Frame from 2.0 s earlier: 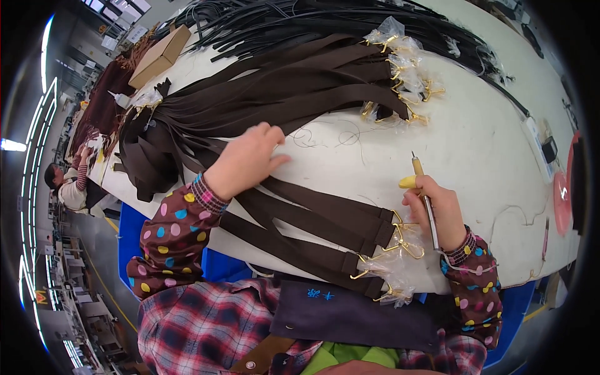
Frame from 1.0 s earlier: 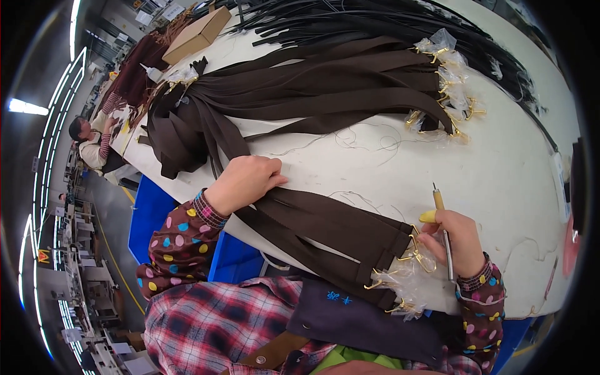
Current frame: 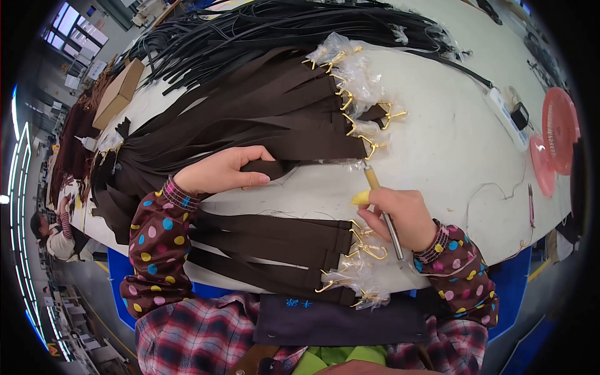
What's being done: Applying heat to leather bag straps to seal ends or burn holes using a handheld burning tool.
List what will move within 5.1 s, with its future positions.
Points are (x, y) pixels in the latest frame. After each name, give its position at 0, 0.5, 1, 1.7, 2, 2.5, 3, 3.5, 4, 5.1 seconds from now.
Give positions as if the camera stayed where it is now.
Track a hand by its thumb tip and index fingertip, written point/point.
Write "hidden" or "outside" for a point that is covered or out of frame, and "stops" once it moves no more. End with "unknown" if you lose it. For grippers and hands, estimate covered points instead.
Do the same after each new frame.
pen-shaped burning tool: (383, 210) (422, 172) (432, 170) (435, 170) (403, 157) (376, 127) (385, 141) (373, 155) (371, 152) (393, 159)
brown strap with gold clasp: hidden hidden (292, 164) (279, 188) (289, 203) (292, 217) (296, 221) stops
brown strap with gold clasp: hidden hidden hidden (302, 138) (302, 138) (311, 120) (315, 121) (324, 115) stops
bunch of brown straps: (248, 117) (249, 90) (233, 100) stops
left hand: (270, 178)/(270, 169) (271, 50)/(275, 59) (331, 132)/(319, 122) (315, 176)/(318, 164) (317, 193)/(318, 179) (322, 204)/(337, 198) (327, 204)/(330, 204) (331, 204)/(321, 202) (332, 205)/(322, 201) (329, 211)/(329, 206)
right hand: (362, 212)/(365, 203) (394, 162)/(398, 145) (406, 157)/(409, 141) (414, 154)/(411, 138) (370, 144)/(360, 131) (359, 125)/(359, 105) (362, 130)/(360, 117) (339, 159)/(342, 154) (337, 157)/(341, 151) (364, 161)/(366, 156)

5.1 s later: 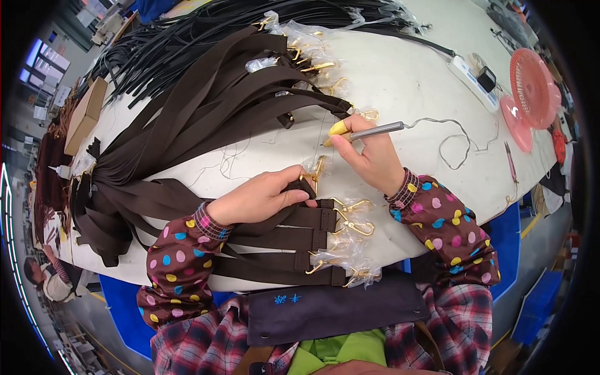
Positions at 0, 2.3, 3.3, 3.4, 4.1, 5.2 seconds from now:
pen-shaped burning tool: (363, 133) (373, 142) (380, 163) (380, 164) (377, 145) (377, 148)
brown strap with gold clasp: (277, 214) (281, 209) (302, 174) (302, 174) (310, 181) (313, 173)
brown strap with gold clasp: (289, 102) (289, 102) (278, 96) (274, 95) (293, 94) (293, 94)
left hand: (307, 194)/(306, 190) (306, 208)/(313, 200) (338, 115)/(348, 95) (334, 104)/(343, 85) (295, 180)/(294, 164) (306, 178)/(298, 172)
right hand: (333, 139)/(335, 135) (346, 148)/(349, 142) (360, 170)/(366, 154) (359, 170)/(365, 154) (356, 149)/(362, 135) (356, 159)/(360, 134)

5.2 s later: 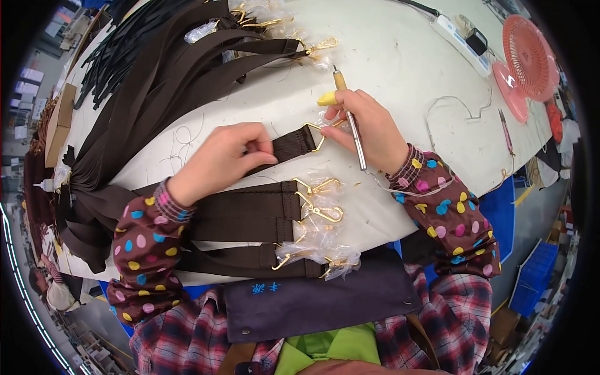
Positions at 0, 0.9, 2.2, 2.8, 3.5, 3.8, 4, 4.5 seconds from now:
pen-shaped burning tool: (351, 117) (353, 103) (355, 113) (356, 115) (351, 116) (350, 116) (353, 115) (350, 111)
left hand: (270, 157)/(261, 152) (294, 153)/(288, 146) (295, 147)/(289, 142) (295, 147)/(292, 140) unknown
right hand: (328, 131)/(330, 103) (315, 121)/(321, 118) (318, 131)/(330, 121) (316, 131)/(330, 120) (314, 134)/(328, 122) (313, 134)/(329, 123) (315, 131)/(328, 120) (316, 120)/(329, 112)

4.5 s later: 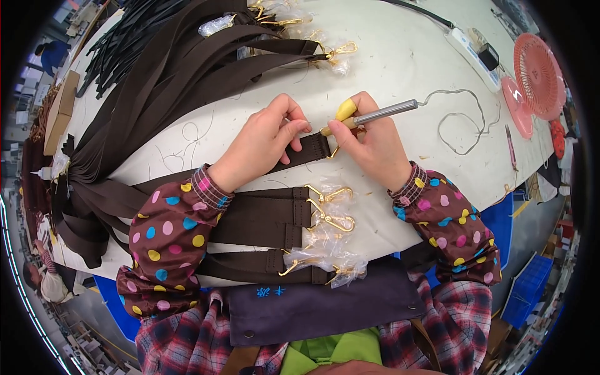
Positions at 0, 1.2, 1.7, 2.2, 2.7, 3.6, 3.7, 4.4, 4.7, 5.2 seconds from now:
pen-shaped burning tool: (366, 118) (364, 117) (362, 116) (387, 113) (396, 121) (366, 130) (366, 130) (371, 125) stops
brown strap with gold clasp: (293, 155) (293, 155) (293, 154) (289, 141) (294, 144) (287, 143) (287, 143) (290, 145) (290, 151) (290, 151)
left hand: (304, 123)/(299, 125) (303, 134)/(295, 130) (303, 131)/(295, 128) (287, 136)/(274, 118) (299, 158)/(293, 136) (303, 150)/(297, 145) (303, 150)/(298, 146) (294, 159)/(295, 148) (303, 146)/(307, 137) (307, 143)/(306, 137)
right hand: (330, 125)/(344, 118) (327, 125)/(341, 119) (327, 125)/(341, 119) (348, 112)/(358, 108) (357, 117)/(367, 110) (326, 144)/(340, 131) (325, 144)/(340, 132) (332, 137)/(344, 126) (330, 137)/(343, 127) unknown

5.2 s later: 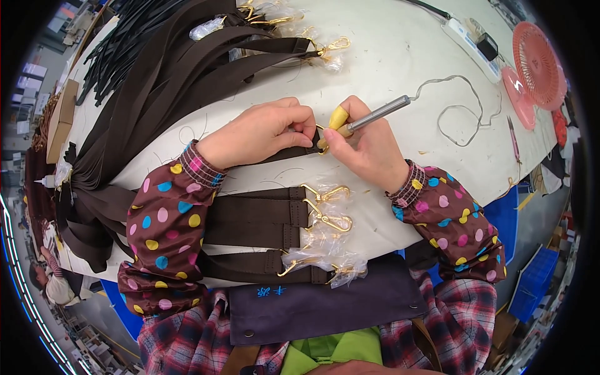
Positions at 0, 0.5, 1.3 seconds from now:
left hand: (302, 142)/(301, 136) (303, 124)/(297, 124) (302, 121)/(297, 122)

